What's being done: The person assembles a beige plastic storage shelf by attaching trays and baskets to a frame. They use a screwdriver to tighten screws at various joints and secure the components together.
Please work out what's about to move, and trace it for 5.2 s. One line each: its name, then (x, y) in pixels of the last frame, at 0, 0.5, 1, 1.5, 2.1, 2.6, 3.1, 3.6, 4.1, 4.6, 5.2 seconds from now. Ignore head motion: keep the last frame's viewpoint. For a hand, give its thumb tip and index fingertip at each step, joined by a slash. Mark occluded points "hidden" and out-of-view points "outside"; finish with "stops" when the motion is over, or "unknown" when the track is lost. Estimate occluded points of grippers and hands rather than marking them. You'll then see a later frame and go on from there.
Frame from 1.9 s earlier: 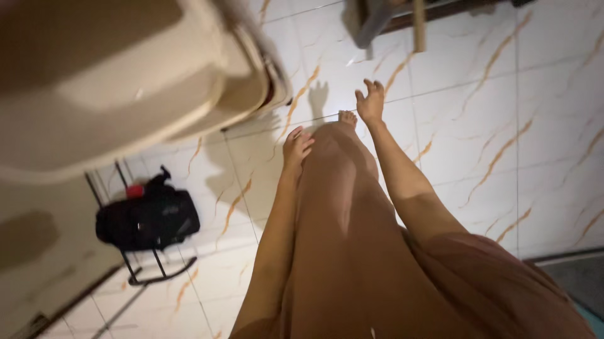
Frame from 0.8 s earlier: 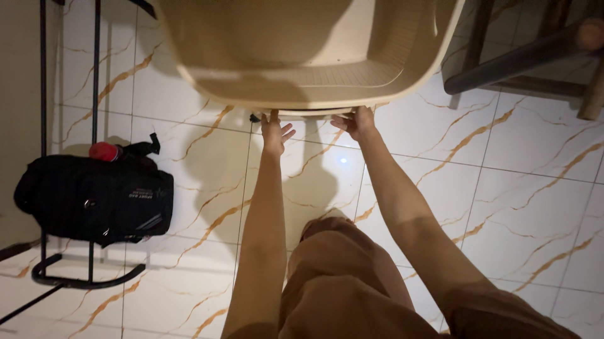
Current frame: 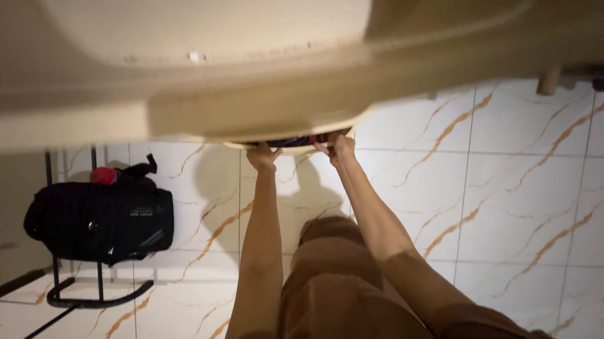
beige basket filled with exercise gear: (294, 143) (298, 121) (302, 128) (356, 155) (402, 136) (409, 131) (440, 123) (436, 81) (448, 44) (476, 22) (379, 15)
left hand: (265, 136)/(264, 140) (261, 130)/(261, 136) (270, 154)/(260, 150) (318, 204)/(299, 197) (347, 178)/(333, 171) (350, 168)/(331, 163) (349, 117)/(339, 96) (358, 76)/(345, 58) (373, 54)/(358, 39) (395, 35)/(375, 21) outside
right hand: (330, 131)/(328, 127) (353, 138)/(351, 135) (377, 116)/(376, 110) (418, 172)/(418, 165) (449, 168)/(455, 163) (454, 152)/(460, 146) (482, 132)/(487, 127) (502, 81)/(517, 83) (432, 99)/(460, 101) (449, 74)/(488, 70) outside

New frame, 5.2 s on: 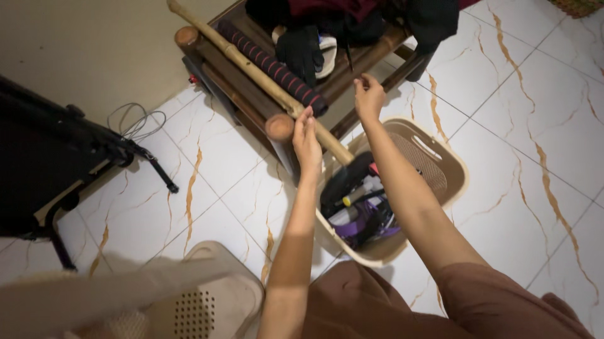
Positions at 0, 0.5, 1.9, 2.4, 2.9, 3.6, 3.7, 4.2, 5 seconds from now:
empty beige plastic basket: outside outside outside outside outside (47, 338) outside outside outside
screwdriver with amber and black handle: (349, 57) (356, 52) (105, 314) (116, 269) (107, 207) (89, 164) (81, 168) (79, 148) (67, 154)
left hand: (309, 120)/(310, 110) (305, 119)/(309, 109) (127, 316)/(126, 298) (96, 282)/(79, 262) (58, 240)/(34, 234) (101, 187)/(104, 185) (101, 190)/(100, 185) (85, 184)/(75, 179) (94, 209)/(93, 206)
right hand: (357, 79)/(364, 74) (364, 65)/(365, 70) (156, 322)/(129, 299) (142, 279)/(134, 243) (74, 217)/(82, 202) (61, 184)/(56, 152) (49, 193)/(42, 154) (31, 174)/(34, 134) (26, 184)/(20, 136)

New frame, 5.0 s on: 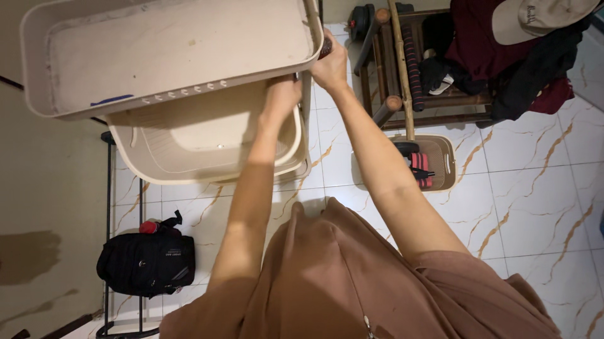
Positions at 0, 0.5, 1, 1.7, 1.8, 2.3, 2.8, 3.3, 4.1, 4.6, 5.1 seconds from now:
empty beige plastic basket: (206, 132) (210, 135) (222, 141) (259, 152) (263, 158) (261, 189) (337, 216) (422, 245) (451, 217) (448, 212) (448, 212)
screwdriver with amber and black handle: (325, 45) (345, 82) (324, 139) (349, 175) (351, 184) (357, 202) (435, 243) (505, 310) (479, 296) (491, 302) (451, 258)
left hand: (300, 77)/(296, 76) (307, 110)/(293, 85) (311, 122)/(294, 101) (160, 144)/(159, 138) (163, 147)/(161, 140) (173, 233)/(176, 229) (271, 252)/(263, 247) (368, 231)/(364, 225) (421, 174)/(431, 165) (413, 201)/(416, 184) (337, 253)/(340, 237)
right hand: (300, 49)/(311, 26) (323, 75)/(330, 77) (304, 145)/(311, 131) (331, 173)/(338, 177) (333, 183)/(340, 188) (339, 203)/(347, 201) (419, 245)/(426, 245) (492, 308)/(496, 310) (467, 284)/(471, 291) (481, 291)/(492, 296) (438, 248)/(443, 251)

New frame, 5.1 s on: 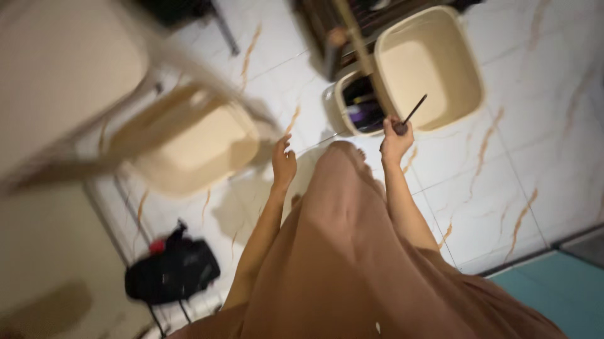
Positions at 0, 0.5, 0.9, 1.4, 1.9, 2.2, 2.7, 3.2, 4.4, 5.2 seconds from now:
empty beige plastic basket: (184, 139) (184, 139) (191, 207) (197, 226) (198, 228) (194, 224) (186, 222) (188, 216) (214, 201) (356, 187)
screwdriver with amber and black handle: (401, 125) (259, 144) (240, 149) hidden hidden hidden hidden (256, 211) (282, 222) (427, 248)
left hand: (290, 153)/(290, 136) (211, 172)/(206, 161) (229, 159)/(226, 159) (228, 157)/(222, 151) (224, 160)/(217, 151) (226, 160)/(220, 150) (243, 185)/(239, 173) (242, 194)/(235, 183) (180, 228)/(159, 222) (300, 217)/(285, 200)
right hand: (387, 119)/(392, 121) (245, 146)/(248, 140) (225, 156)/(230, 145) (227, 160)/(230, 147) (222, 160)/(225, 143) (208, 172)/(213, 150) (223, 173)/(231, 156) (246, 218)/(246, 208) (271, 226)/(275, 226) (412, 243)/(419, 242)

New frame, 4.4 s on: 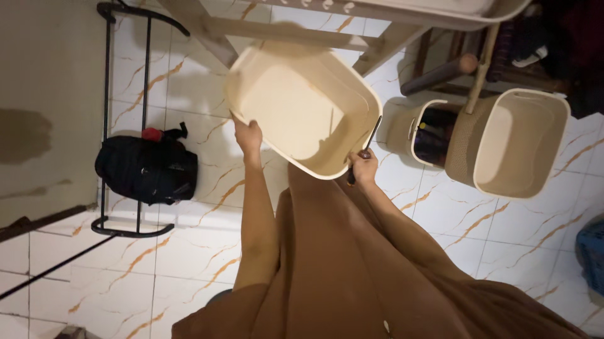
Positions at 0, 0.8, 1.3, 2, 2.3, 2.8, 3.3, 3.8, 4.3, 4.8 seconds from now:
empty beige plastic basket: (302, 105) (500, 123) outside outside outside outside stops
screwdriver with amber and black handle: (365, 153) (540, 213) outside outside outside (596, 154) (528, 145) (421, 145) (360, 95) (386, 79)
beige shelf frame with top tray: (302, 24) (302, 24) (302, 24) (302, 24) (302, 24) (302, 24) (302, 24) (302, 24) (302, 24) outside
left hand: (253, 123)/(233, 108) (415, 136)/(401, 115) (509, 92)/(509, 72) (506, 96)/(492, 80) (499, 91)/(484, 81) (479, 76)/(473, 76) (424, 97)/(422, 97) (293, 137)/(295, 134) outside outside
right hand: (350, 155)/(355, 156) (522, 204)/(531, 206) outside outside outside (581, 140)/(577, 158) (505, 138)/(506, 151) (399, 146)/(407, 145) (338, 102)/(347, 96) (363, 76)/(371, 78)

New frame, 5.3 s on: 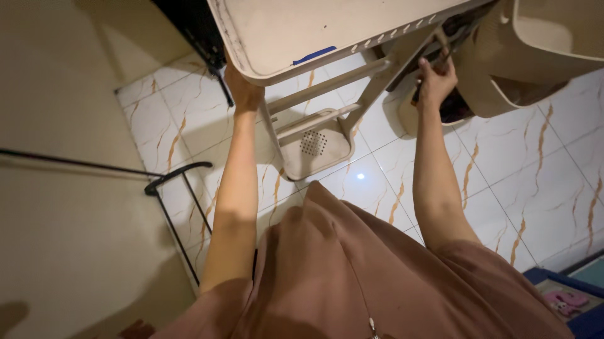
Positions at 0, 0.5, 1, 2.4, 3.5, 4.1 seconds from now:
screwdriver with amber and black handle: (438, 64) (454, 82) (508, 134) (389, 120) (357, 24) outside
beige shelf frame with top tray: (335, 61) (357, 76) (420, 90) (444, 75) (364, 24) (360, 37)
left hand: (262, 60)/(239, 44) (262, 85)/(244, 67) (318, 69)/(305, 49) (335, 32)/outside outside outside
right hand: (422, 62)/(440, 52) (443, 75)/(446, 71) (502, 117)/(507, 120) (386, 129)/(393, 113) (352, 42)/(360, 18) (319, 11)/outside

